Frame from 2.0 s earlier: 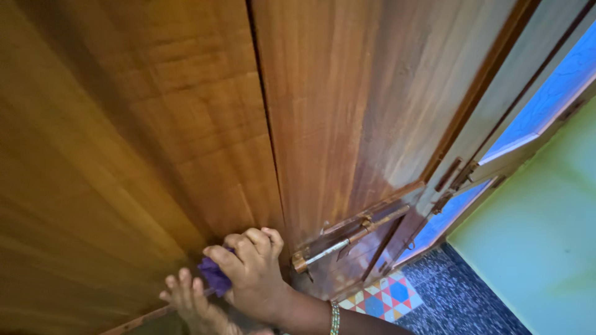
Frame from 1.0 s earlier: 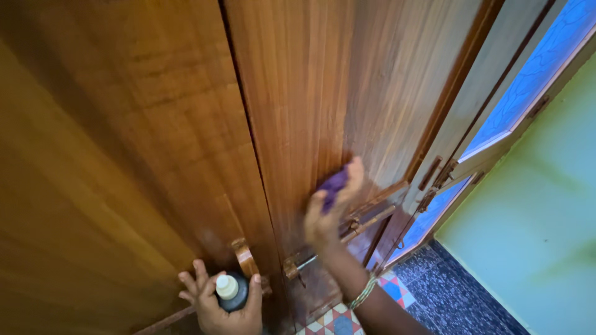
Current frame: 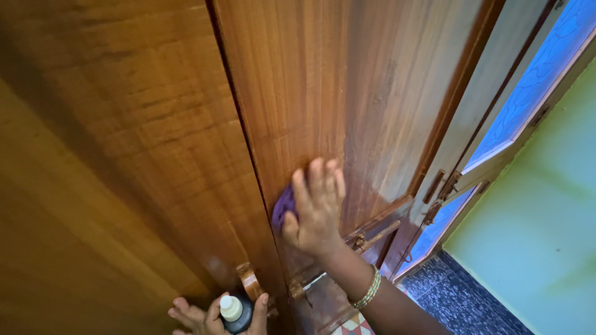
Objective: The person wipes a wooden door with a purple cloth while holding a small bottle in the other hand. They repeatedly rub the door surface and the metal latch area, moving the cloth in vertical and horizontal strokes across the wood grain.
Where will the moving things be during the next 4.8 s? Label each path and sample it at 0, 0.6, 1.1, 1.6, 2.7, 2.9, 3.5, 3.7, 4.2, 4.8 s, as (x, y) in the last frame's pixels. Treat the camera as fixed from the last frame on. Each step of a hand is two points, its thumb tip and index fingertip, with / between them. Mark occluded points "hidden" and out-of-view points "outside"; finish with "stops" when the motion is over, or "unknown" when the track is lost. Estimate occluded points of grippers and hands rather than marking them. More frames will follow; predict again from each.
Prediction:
purple cloth: (284, 207) (286, 254) (290, 186) (297, 202) (409, 76) (430, 51) (394, 193) (385, 200) (324, 251) (399, 206)
right hand: (287, 209)/(295, 172) (287, 257)/(294, 228) (288, 195)/(320, 146) (281, 228)/(287, 217) (400, 49)/(405, 39) (424, 67)/(448, 39) (378, 199)/(403, 191) (365, 207)/(391, 201) (305, 273)/(321, 250) (404, 214)/(401, 206)

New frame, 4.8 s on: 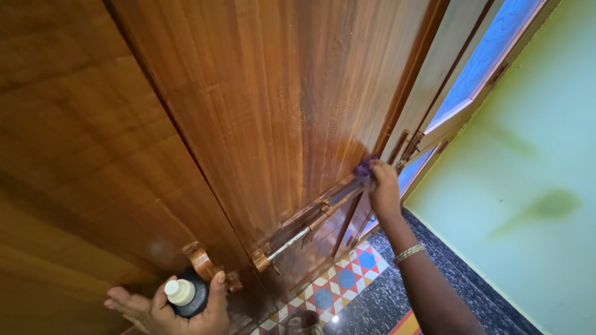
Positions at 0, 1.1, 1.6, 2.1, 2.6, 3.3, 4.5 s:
purple cloth: (365, 168) (358, 166) (288, 218) (350, 173) (315, 211) (293, 233) (322, 240)
left hand: (219, 272)/(169, 281) (219, 270)/(157, 277) (223, 270)/(173, 273) (219, 270)/(173, 278) (219, 268)/(170, 276) (221, 270)/(174, 282) (217, 269)/(168, 281)
right hand: (369, 177)/(366, 168) (366, 172)/(361, 164) (298, 230)/(288, 220) (358, 183)/(352, 174) (326, 224)/(318, 213) (302, 244)/(293, 237) (326, 241)/(316, 228)

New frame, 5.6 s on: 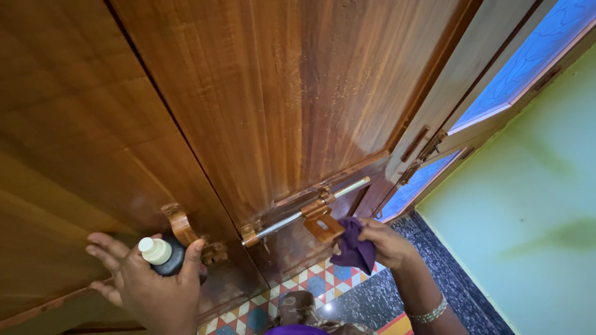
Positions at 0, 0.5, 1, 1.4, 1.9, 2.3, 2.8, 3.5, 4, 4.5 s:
purple cloth: (354, 247) (328, 211) (317, 206) (300, 195) (306, 218) (315, 208) (309, 204) (338, 202) (321, 215) (319, 215)
left hand: (202, 243)/(152, 244) (204, 242)/(153, 243) (201, 242)/(150, 245) (201, 244)/(149, 245) (203, 248)/(152, 248) (201, 246)/(150, 247) (201, 246)/(146, 248) (201, 247)/(148, 250) (200, 246)/(143, 248) (199, 247)/(140, 247)
right hand: (356, 236)/(339, 226) (332, 207)/(312, 191) (321, 198)/(312, 182) (311, 203)/(301, 183) (313, 226)/(300, 209) (306, 216)/(313, 191) (309, 216)/(302, 198) (342, 212)/(346, 191) (326, 214)/(320, 199) (326, 214)/(321, 202)

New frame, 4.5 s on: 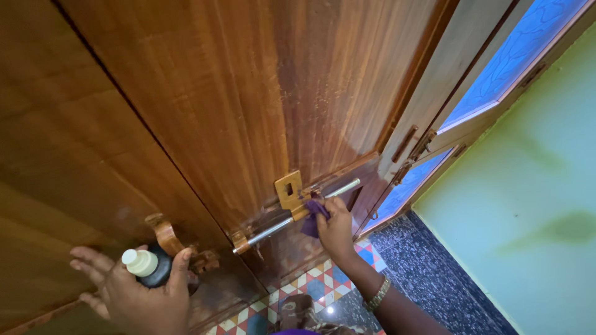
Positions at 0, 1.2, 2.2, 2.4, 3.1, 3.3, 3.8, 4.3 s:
purple cloth: (314, 216) (340, 201) (348, 191) (333, 202) (356, 189) (323, 210) (302, 242) (251, 253)
left hand: (192, 251)/(133, 252) (192, 252)/(142, 250) (192, 260)/(144, 254) (190, 261)/(142, 255) (190, 262)/(140, 256) (193, 255)/(103, 249) (196, 252)/(140, 258) (193, 256)/(141, 260)
right hand: (321, 214)/(315, 202) (344, 210)/(343, 192) (344, 199)/(345, 186) (332, 206)/(333, 195) (354, 187)/(358, 181) (342, 195)/(341, 192) (306, 239)/(304, 222) (266, 258)/(251, 238)

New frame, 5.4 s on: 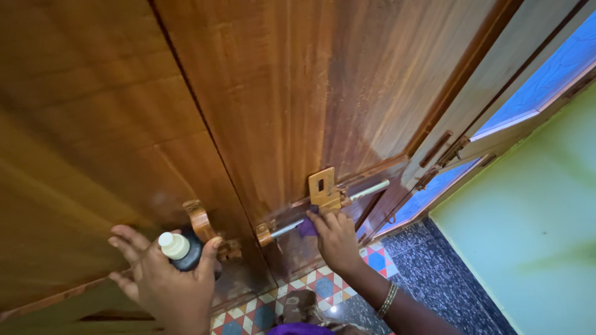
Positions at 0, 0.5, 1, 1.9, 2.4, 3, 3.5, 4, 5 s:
purple cloth: (309, 224) (260, 252) (306, 237) (293, 255) (272, 247) (278, 244) (282, 242) (276, 240) (297, 246)
dark spray bottle with white nozzle: (183, 251) (183, 252) (179, 251) (183, 253) (178, 259) (108, 322) (55, 327) (38, 324) (49, 288)
left hand: (219, 241)/(171, 238) (219, 242)/(155, 235) (217, 241)/(166, 239) (219, 242)/(172, 242) (210, 247)/(169, 245) (125, 300)/(95, 299) (82, 305)/(44, 306) (63, 300)/(30, 299) (69, 268)/(43, 268)
right hand: (320, 230)/(309, 211) (273, 255)/(256, 239) (310, 241)/(303, 230) (299, 261)/(292, 254) (273, 255)/(281, 247) (282, 247)/(287, 249) (280, 245)/(287, 246) (282, 247)/(288, 243) (291, 250)/(294, 247)

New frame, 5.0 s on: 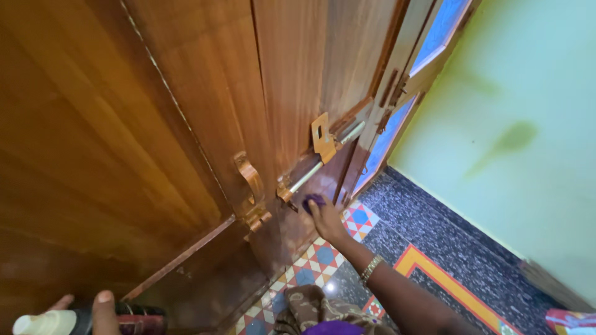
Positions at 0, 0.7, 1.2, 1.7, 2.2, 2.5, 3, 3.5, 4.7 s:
purple cloth: (313, 202) (291, 210) (286, 211) (280, 213) (273, 215) (265, 222) (249, 236) (252, 238) (232, 246)
dark spray bottle with white nozzle: (88, 323) (84, 322) (104, 326) (102, 322) (110, 318) (111, 319) (98, 330) (111, 317) (159, 303)
left hand: (102, 297)/(73, 307) (102, 293)/(73, 305) (123, 296)/(83, 312) (122, 297)/(90, 314) (130, 293)/(100, 309) (129, 291)/(99, 310) (119, 298)/(86, 315) (136, 288)/(105, 302) (182, 287)/(149, 284)
right hand: (310, 205)/(309, 205) (290, 215)/(295, 204) (296, 214)/(300, 215) (296, 218)/(300, 218) (273, 229)/(267, 211) (275, 231)/(269, 222) (261, 250)/(252, 239) (265, 247)/(255, 236) (241, 253)/(231, 241)

